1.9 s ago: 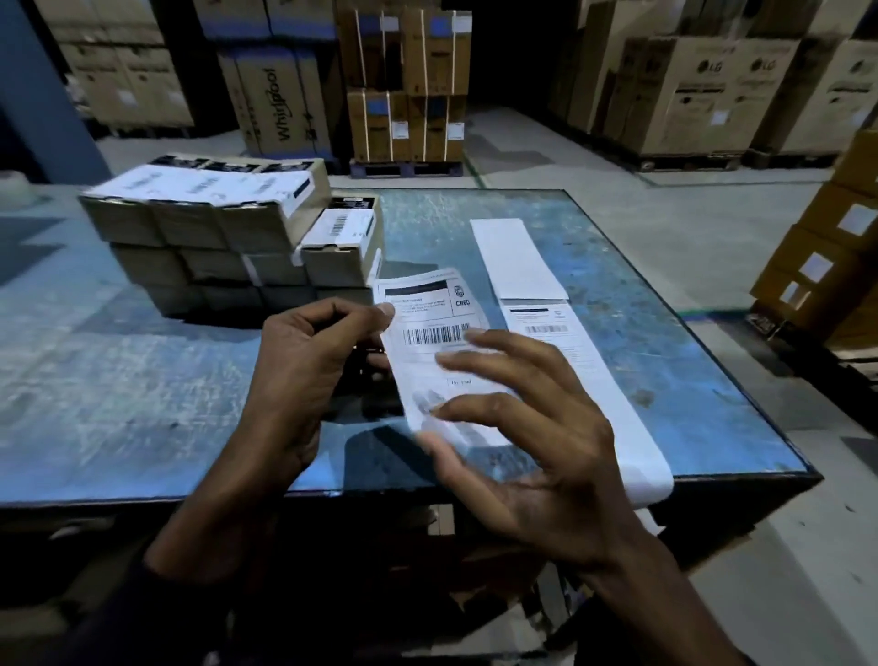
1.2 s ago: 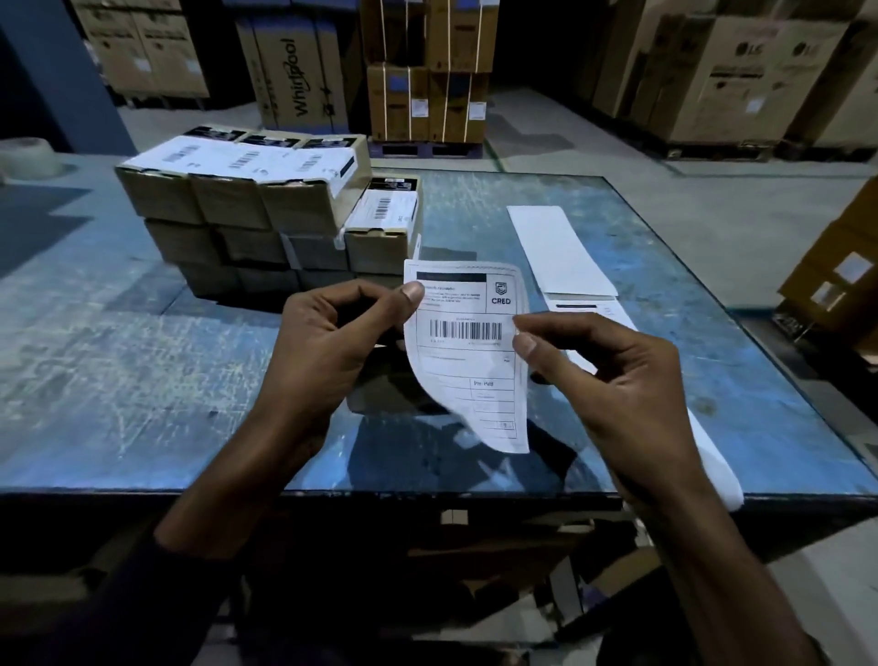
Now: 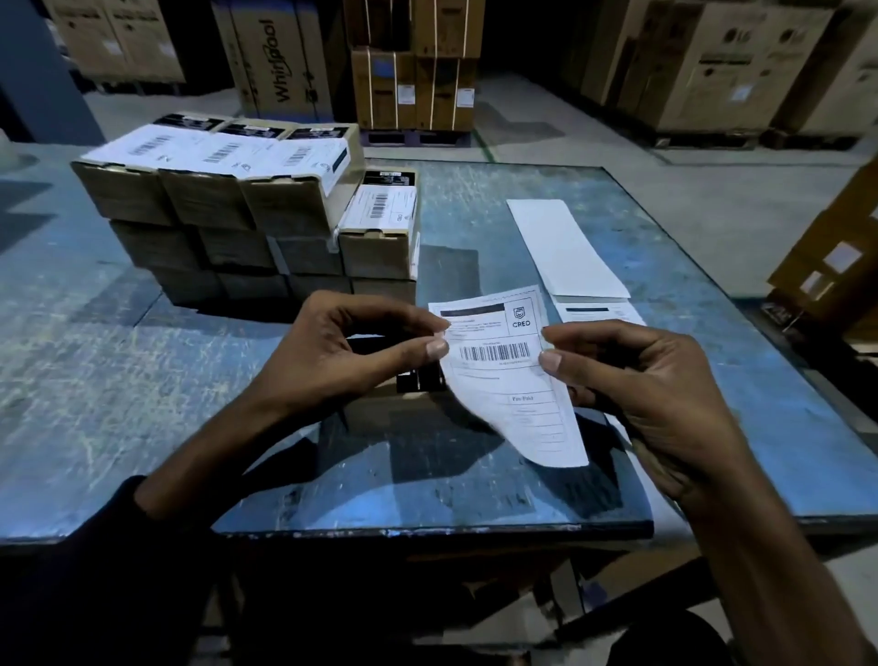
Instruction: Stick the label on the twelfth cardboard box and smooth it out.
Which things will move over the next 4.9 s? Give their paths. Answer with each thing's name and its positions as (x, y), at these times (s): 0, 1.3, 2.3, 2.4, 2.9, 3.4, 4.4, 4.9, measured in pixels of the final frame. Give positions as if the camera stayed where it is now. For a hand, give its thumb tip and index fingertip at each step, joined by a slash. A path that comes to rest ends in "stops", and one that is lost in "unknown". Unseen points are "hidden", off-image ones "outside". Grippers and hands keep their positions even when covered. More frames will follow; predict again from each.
white shipping label: (505, 373) (499, 376) (498, 378) (499, 377) (499, 377) (505, 327) (458, 353) (506, 336)
small cardboard box: (423, 393) (423, 393) (423, 393) (423, 393) (423, 393) (420, 368) stops
left hand: (433, 350)/(436, 330) (440, 379)/(442, 329) (444, 381)/(444, 335) (441, 382)/(445, 336) (442, 384)/(446, 333) (436, 368)/(434, 340) (389, 347)/(407, 353) (389, 344)/(405, 351)
right hand: (552, 367)/(552, 338) (541, 367)/(541, 348) (538, 374)/(538, 350) (539, 375)/(540, 349) (540, 376)/(539, 348) (438, 344)/(424, 345) (457, 387)/(468, 320) (397, 387)/(417, 318)

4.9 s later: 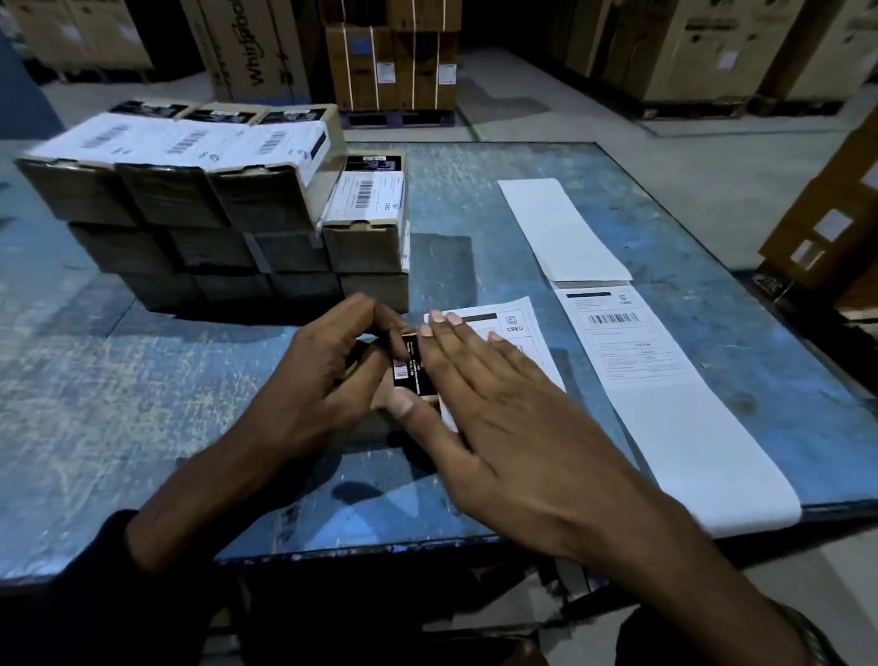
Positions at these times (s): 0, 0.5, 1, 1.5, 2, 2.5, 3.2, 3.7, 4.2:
white shipping label: (510, 334) (521, 316) (465, 387) (500, 388) (500, 387) (503, 387) (532, 393) (532, 329) (523, 332)
small cardboard box: (416, 376) (422, 389) (425, 382) (429, 382) (429, 383) (432, 383) (462, 394) (474, 412) (470, 411)
left hand: (384, 346)/(401, 352) (402, 354)/(428, 338) (392, 360)/(427, 350) (390, 359)/(418, 361) (392, 363)/(417, 364) (397, 360)/(422, 360) (430, 438)/(424, 355) (425, 395)/(420, 405) (426, 387)/(422, 393)
right hand: (395, 398)/(413, 316) (424, 367)/(443, 283) (477, 351)/(458, 317) (486, 263)/(495, 352) (558, 225)/(494, 309) (627, 226)/(553, 289) (554, 437)/(542, 331) (577, 432)/(553, 387) (549, 444)/(541, 375)

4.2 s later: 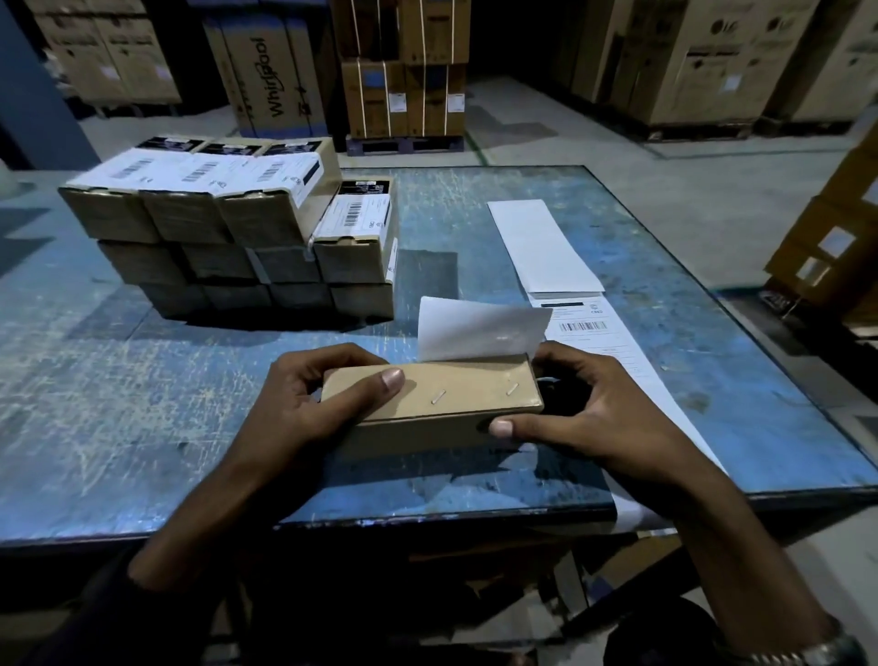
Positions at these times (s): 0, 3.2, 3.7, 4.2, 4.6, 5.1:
white shipping label: (480, 331) (439, 378) (450, 376) (461, 374) (439, 375) (458, 379)
small cardboard box: (434, 401) (414, 393) (415, 396) (416, 399) (417, 394) (425, 398)
left hand: (392, 377)/(393, 385) (429, 419)/(388, 386) unknown
right hand: (502, 430)/(499, 370) (465, 349)/(445, 348) unknown

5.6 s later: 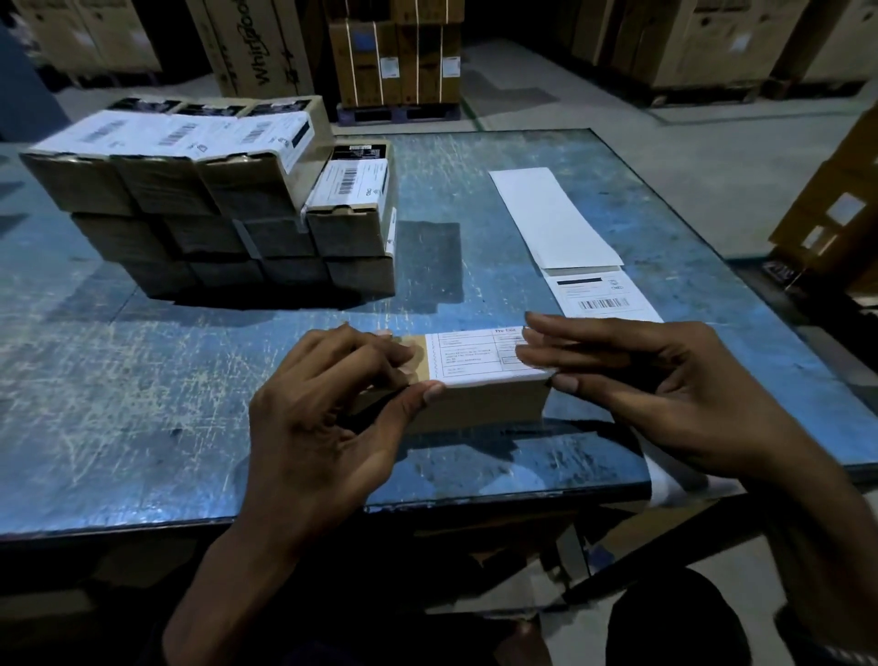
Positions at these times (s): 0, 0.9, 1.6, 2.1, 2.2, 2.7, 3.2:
white shipping label: (479, 356) (492, 355) (494, 354) (461, 304) (456, 320) (489, 364) (503, 346)
small cardboard box: (442, 378) (449, 375) (462, 377) (492, 322) (479, 309) (493, 339) (497, 333)
left hand: (428, 380)/(397, 389) (451, 376)/(394, 384) (478, 389)/(422, 330) (520, 366)/(438, 319) (549, 363)/(433, 318) (459, 263)/(454, 255) (482, 272)/(480, 266)
right hand: (566, 395)/(536, 330) (515, 401)/(511, 327) (526, 426)/(518, 300) (533, 325)/(541, 209) (498, 351)/(514, 225) (484, 319)/(494, 214) (500, 247)/(483, 229)

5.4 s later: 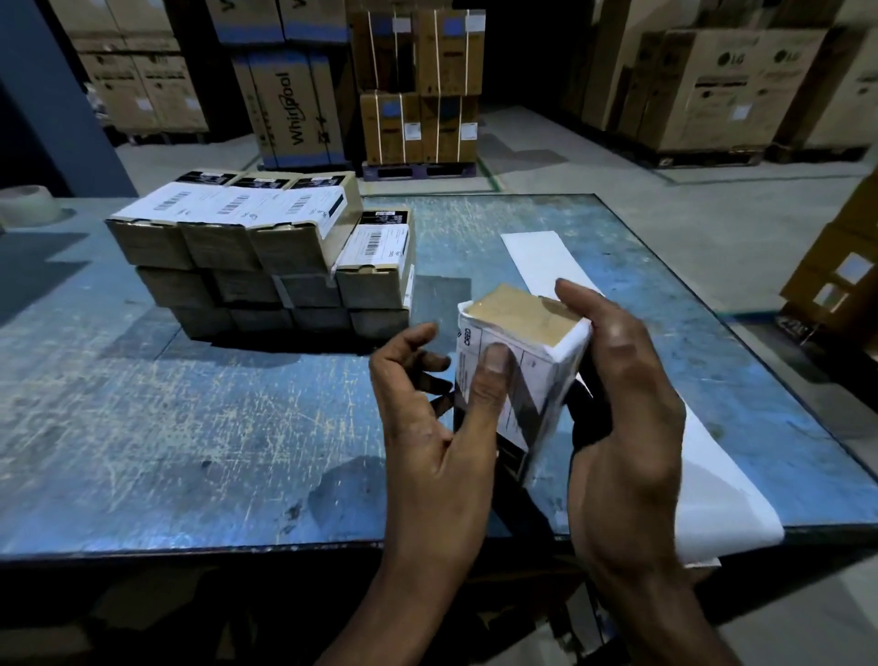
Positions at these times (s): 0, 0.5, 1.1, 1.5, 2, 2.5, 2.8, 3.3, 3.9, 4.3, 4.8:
white shipping label: (519, 387) (501, 379) (496, 374) (505, 380) (533, 391) (531, 400) (530, 391) (531, 390) (534, 402) (526, 391) (533, 392)
small cardboard box: (516, 384) (501, 379) (495, 378) (504, 387) (520, 390) (518, 402) stops
left hand: (499, 355)/(450, 331) (502, 304)/(499, 313) (487, 281)/(493, 302) (478, 323)/(483, 324) (488, 304)/(484, 344) (524, 357)/(516, 313) (494, 316)/(518, 313) (511, 322)/(520, 314) (539, 339)/(527, 344) (539, 319)/(521, 318) (524, 330)/(515, 285)
right hand: (626, 330)/(573, 291) (538, 321)/(524, 283) (516, 303)/(510, 290) (548, 278)/(509, 271) (558, 283)/(503, 274) (561, 287)/(507, 274) (561, 288)/(506, 272) (558, 289)/(508, 272) (561, 290)/(512, 283) (561, 290)/(508, 281) (592, 268)/(519, 276)

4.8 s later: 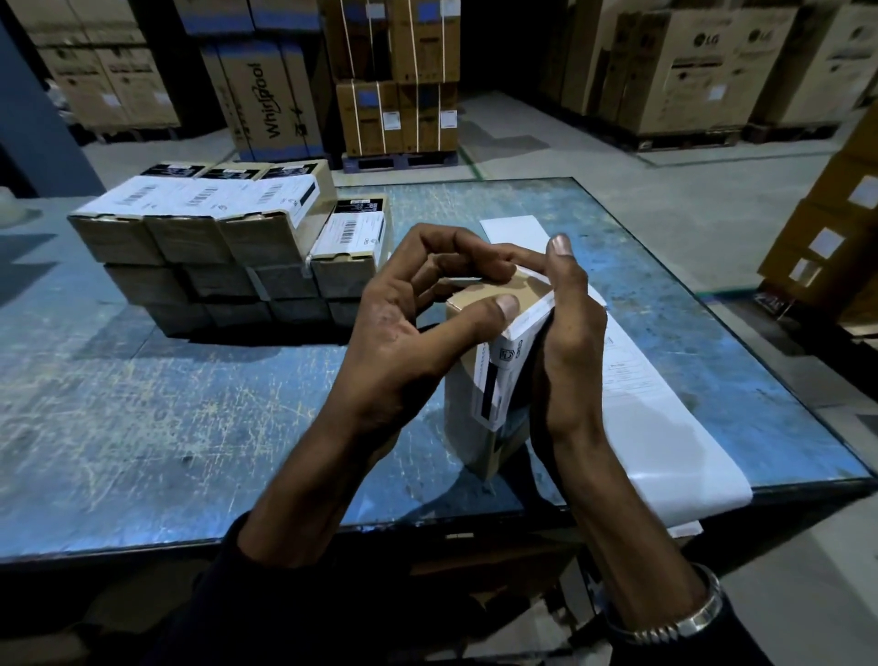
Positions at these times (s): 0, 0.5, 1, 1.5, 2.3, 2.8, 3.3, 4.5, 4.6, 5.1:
white shipping label: (506, 369) (498, 366) (502, 354) (487, 359) (492, 332) (513, 369) (491, 388) (457, 392) (464, 397) (480, 393)
small cardboard box: (494, 378) (485, 375) (491, 371) (487, 367) (486, 354) (473, 371) (453, 391) (429, 406) (431, 406) (436, 400)
left hand: (494, 308)/(483, 264) (487, 313)/(472, 246) (476, 313)/(488, 262) (436, 249)/(477, 251) (433, 331)/(440, 273) (469, 414)/(457, 347) (458, 436)/(418, 342) (403, 352)/(403, 372) (403, 350)/(401, 372) (401, 444)/(369, 349)
right hand: (559, 245)/(489, 256) (546, 252)/(482, 259) (564, 252)/(482, 260) (524, 260)/(476, 270) (549, 254)/(526, 264) (616, 289)/(592, 259) (534, 373)/(507, 321) (479, 424)/(438, 373) (495, 431)/(446, 374) (480, 438)/(463, 370)

